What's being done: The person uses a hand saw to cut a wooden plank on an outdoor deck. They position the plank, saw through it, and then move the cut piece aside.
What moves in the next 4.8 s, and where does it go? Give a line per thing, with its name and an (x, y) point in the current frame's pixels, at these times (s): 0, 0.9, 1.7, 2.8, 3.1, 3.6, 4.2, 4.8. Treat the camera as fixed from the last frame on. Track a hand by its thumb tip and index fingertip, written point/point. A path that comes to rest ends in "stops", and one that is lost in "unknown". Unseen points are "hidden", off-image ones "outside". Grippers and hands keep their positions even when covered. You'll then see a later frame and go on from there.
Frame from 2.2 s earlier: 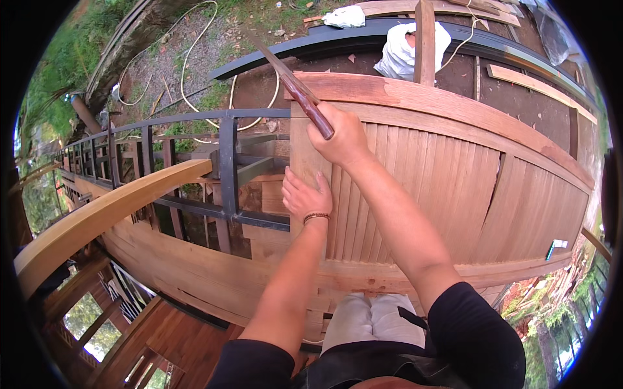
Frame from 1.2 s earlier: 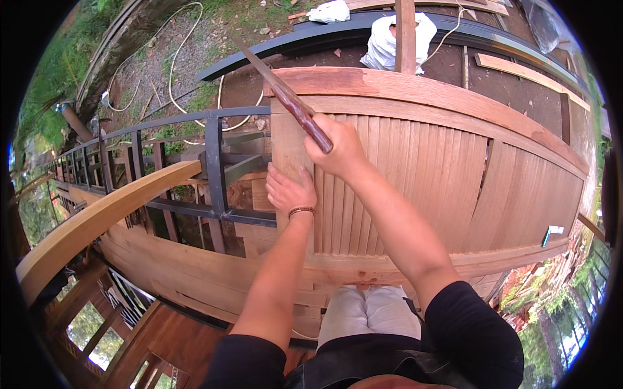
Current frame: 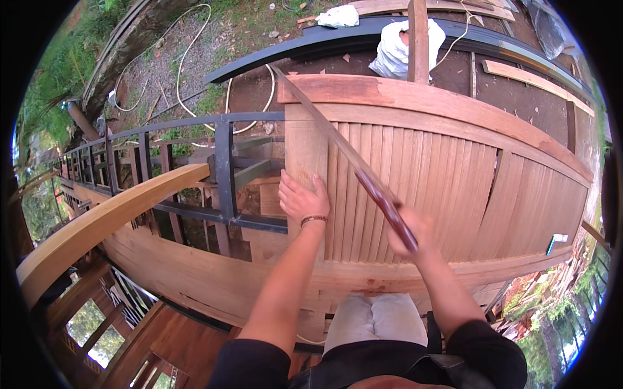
hand saw with red-brown wooden handle: (349, 156) (363, 175) (313, 107) (363, 170) (308, 92) (324, 94) (369, 139) (389, 153)
left hand: (312, 174)/(279, 169) (311, 173)/(278, 169) (316, 172)/(282, 166) (316, 181)/(281, 175) (321, 173)/(286, 165) (325, 167)/(287, 161) stops
right hand: (389, 219)/(387, 217) (396, 230)/(395, 228) (347, 165)/(351, 163) (398, 230)/(395, 228) (333, 137)/(338, 135) (350, 137)/(358, 139) (405, 202)/(406, 199) (415, 214)/(416, 201)

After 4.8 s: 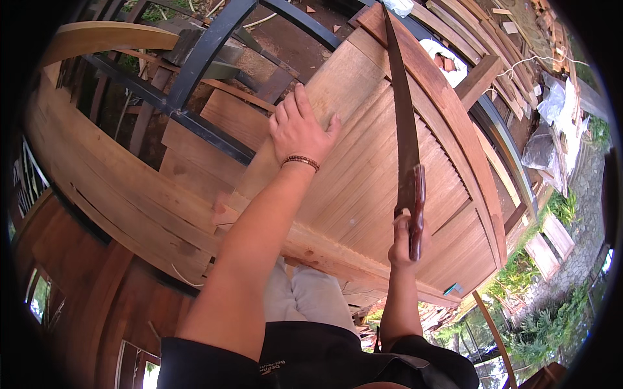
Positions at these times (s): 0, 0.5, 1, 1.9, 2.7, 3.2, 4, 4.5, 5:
hand saw with red-brown wooden handle: (407, 141) (403, 117) (411, 75) (461, 103) (454, 97) (452, 102) (457, 107) (449, 113) (321, 176)
small triangular wood offcut: (372, 21) (372, 21) (372, 21) (372, 21) (364, 14) (325, 26) hidden hidden hidden
left hand: (330, 112)/(295, 81) (331, 116)/(296, 85) (326, 119)/(292, 85) (320, 113)/(287, 83) outside outside/(309, 9) (246, 175)/(240, 172) (254, 165)/(245, 168) (255, 165)/(245, 167)
right hand: (400, 210)/(405, 198) (397, 186)/(399, 185) (406, 152)/(411, 150) (427, 160)/(430, 163) (397, 140)/(410, 143) (398, 142)/(411, 144) (405, 137)/(419, 141) (411, 150)/(419, 151) (286, 222)/(290, 222)

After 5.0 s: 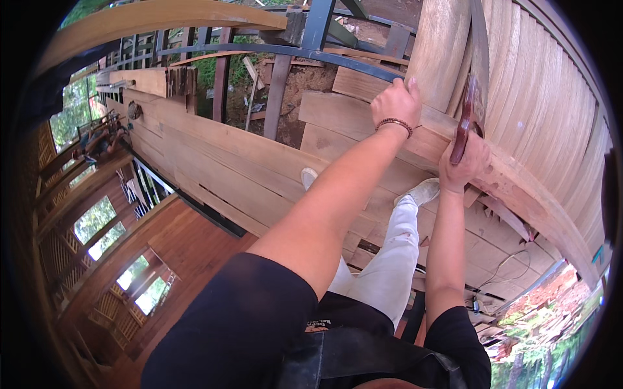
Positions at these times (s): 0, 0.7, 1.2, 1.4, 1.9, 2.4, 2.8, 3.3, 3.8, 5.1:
hand saw with red-brown wooden handle: (477, 68) (455, 125) (481, 108) (497, 113) (401, 138) (356, 135) (339, 142) (337, 143) (331, 148) (366, 138)
left hand: (412, 81)/(401, 92) (416, 71)/(400, 82) (407, 66)/(392, 74) (406, 62)/(391, 69) (424, 65)/(409, 73) (449, 84)/(415, 70) (457, 97)/(415, 63) (454, 86)/(415, 57) (453, 85)/(416, 58) (447, 83)/(416, 60)
right hand: (460, 133)/(464, 130) (460, 120)/(472, 112) (461, 126)/(473, 124) (450, 142)/(460, 146) (329, 162)/(333, 168) (287, 159)/(288, 169) (273, 170)/(274, 181) (272, 174)/(271, 182) (267, 183)/(267, 188) (295, 168)/(291, 176)

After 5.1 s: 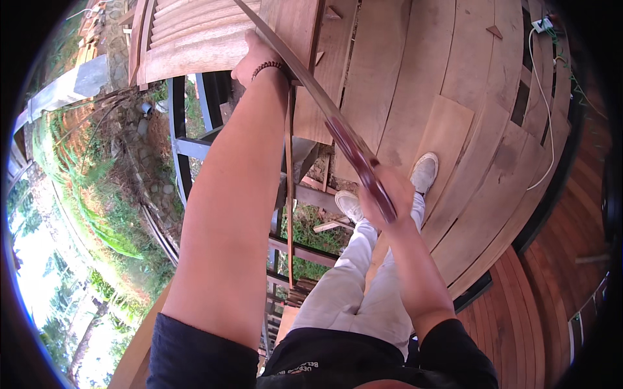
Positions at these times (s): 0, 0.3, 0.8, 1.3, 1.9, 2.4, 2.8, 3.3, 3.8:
hand saw with red-brown wooden handle: (319, 99) (339, 131) (345, 101) (334, 78) (331, 74) (328, 59) (320, 45) (328, 65) (362, 101)
left hand: (249, 34)/(249, 67) (246, 30)/(247, 65) (250, 38)/(252, 68) (257, 49)/(241, 56) (279, 86)/(265, 87) (281, 86)/(267, 86) (283, 84)/(268, 85) (278, 87)/(264, 87) (278, 87)/(264, 89)
right hand: (370, 193)/(377, 200) (377, 220)/(385, 221) (385, 194)/(392, 190) (382, 154)/(387, 155) (388, 147)/(390, 146) (390, 138)/(389, 131) (387, 122)/(388, 114) (383, 134)/(384, 119) (398, 165)/(400, 152)

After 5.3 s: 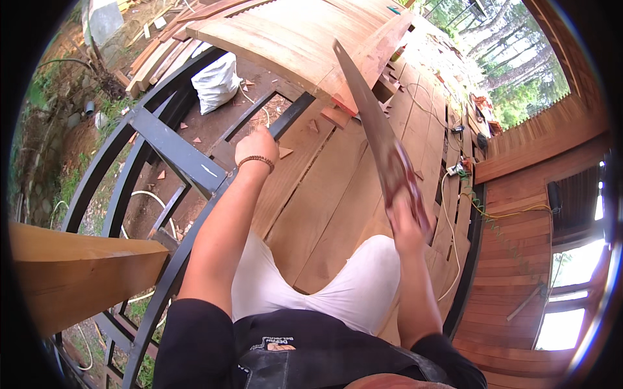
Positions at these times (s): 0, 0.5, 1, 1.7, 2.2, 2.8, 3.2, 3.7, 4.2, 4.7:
hand saw with red-brown wooden handle: (376, 131) (378, 101) (380, 102) (391, 173) (388, 151) (376, 106) (375, 91) (376, 103) (364, 125) (385, 173)
right hand: (403, 185)/(402, 172) (404, 167)/(401, 168) (391, 158)/(392, 158) (407, 213)/(406, 198) (413, 212)/(411, 202) (392, 172)/(389, 177) (393, 155)/(388, 157) (393, 169)/(389, 174) (390, 193)/(390, 184) (397, 238)/(399, 225)

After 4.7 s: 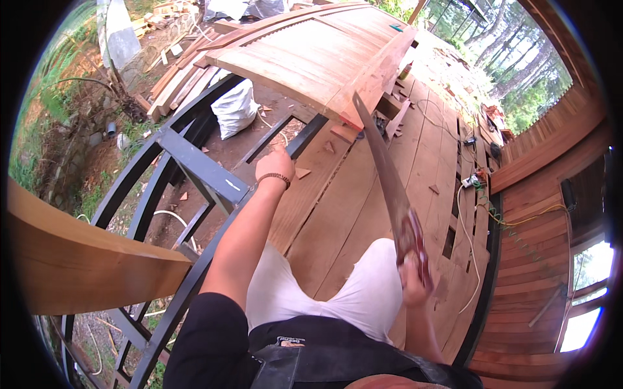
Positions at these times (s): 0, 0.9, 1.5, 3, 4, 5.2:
hand saw with red-brown wooden handle: (390, 185) (393, 183) (378, 132) (381, 169) (387, 182) (384, 175)
left hand: (284, 159)/(277, 157) (291, 160)/(276, 155) (297, 158)/(283, 153) (284, 158)/(276, 151) (291, 160)/(278, 155) (289, 161)/(278, 157)
right hand: (405, 245)/(407, 233) (407, 238)/(407, 223) (398, 196)/(399, 189) (401, 236)/(401, 224) (397, 223)/(396, 210) (399, 235)/(397, 224)

